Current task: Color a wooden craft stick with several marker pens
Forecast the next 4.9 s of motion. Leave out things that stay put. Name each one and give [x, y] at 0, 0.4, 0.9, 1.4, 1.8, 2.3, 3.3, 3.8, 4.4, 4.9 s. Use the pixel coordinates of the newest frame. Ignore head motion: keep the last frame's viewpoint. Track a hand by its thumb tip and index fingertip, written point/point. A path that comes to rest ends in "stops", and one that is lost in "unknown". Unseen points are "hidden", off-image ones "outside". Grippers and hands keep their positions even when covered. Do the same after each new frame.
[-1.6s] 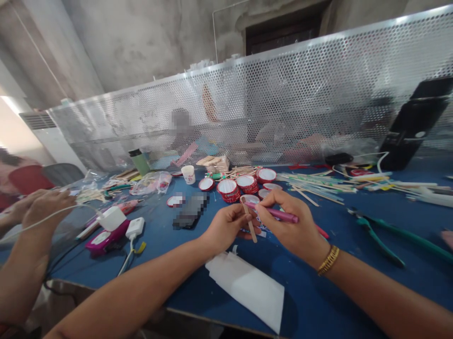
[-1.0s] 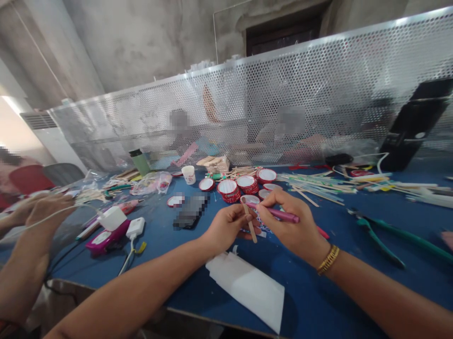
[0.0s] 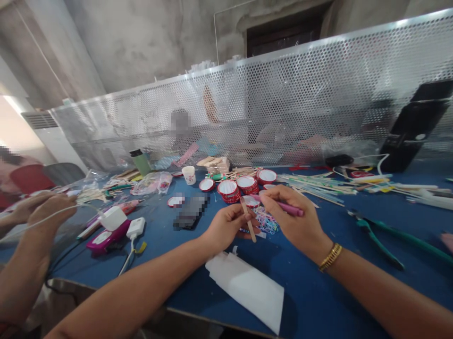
pink marker pen: [283, 206] [278, 202] [277, 205] [275, 208] stops
left hand: [259, 213]/[254, 217] [261, 217]/[257, 224] [261, 218]/[253, 226] [260, 218]/[253, 226] [260, 220]/[254, 221] [259, 219]/[253, 225] stops
right hand: [265, 198]/[265, 205] [264, 200]/[264, 204] [262, 203]/[260, 203] stops

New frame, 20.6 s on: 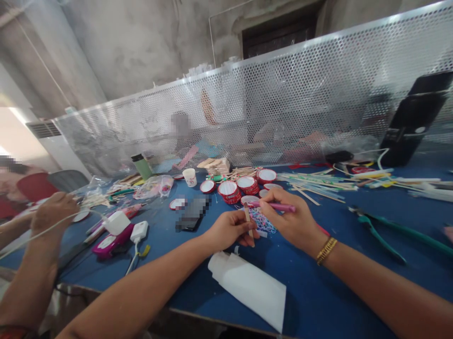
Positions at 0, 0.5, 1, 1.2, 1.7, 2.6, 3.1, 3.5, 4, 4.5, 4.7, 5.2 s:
wooden craft stick: [250, 226] [250, 226] [250, 226] [250, 227] [250, 226] [255, 230] [260, 227] stops
left hand: [262, 224]/[255, 228] [261, 224]/[256, 229] [262, 224]/[255, 230] [262, 224]/[256, 229] [262, 224]/[256, 229] [267, 230]/[262, 240] [206, 205]/[202, 191] [204, 209]/[199, 193] [205, 208]/[198, 188] stops
right hand: [262, 203]/[267, 211] [262, 203]/[266, 211] [260, 204]/[263, 211] [261, 202]/[264, 210] [261, 202]/[264, 210] [257, 204]/[255, 201] [261, 201]/[259, 198] stops

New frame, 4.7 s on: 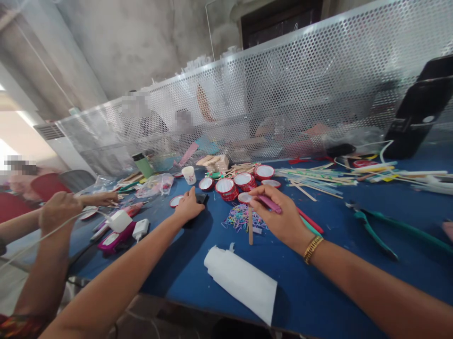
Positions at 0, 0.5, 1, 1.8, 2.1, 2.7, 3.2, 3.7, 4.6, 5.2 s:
pink marker pen: [268, 202] [269, 203] [268, 203] [268, 205] [269, 205] [273, 198] [277, 200] [266, 208] stops
left hand: [201, 207]/[194, 187] [202, 206]/[194, 185] [197, 197]/[188, 185] [189, 192]/[181, 181] [182, 191]/[179, 185] [252, 220]/[255, 222] [257, 223]/[256, 227] [256, 225]/[251, 221] stops
right hand: [253, 201]/[251, 198] [253, 201]/[250, 197] [252, 201]/[250, 198] [250, 203]/[249, 198] [250, 203]/[249, 198] [252, 198]/[255, 192] [260, 189]/[252, 191] [255, 203]/[260, 210] stops

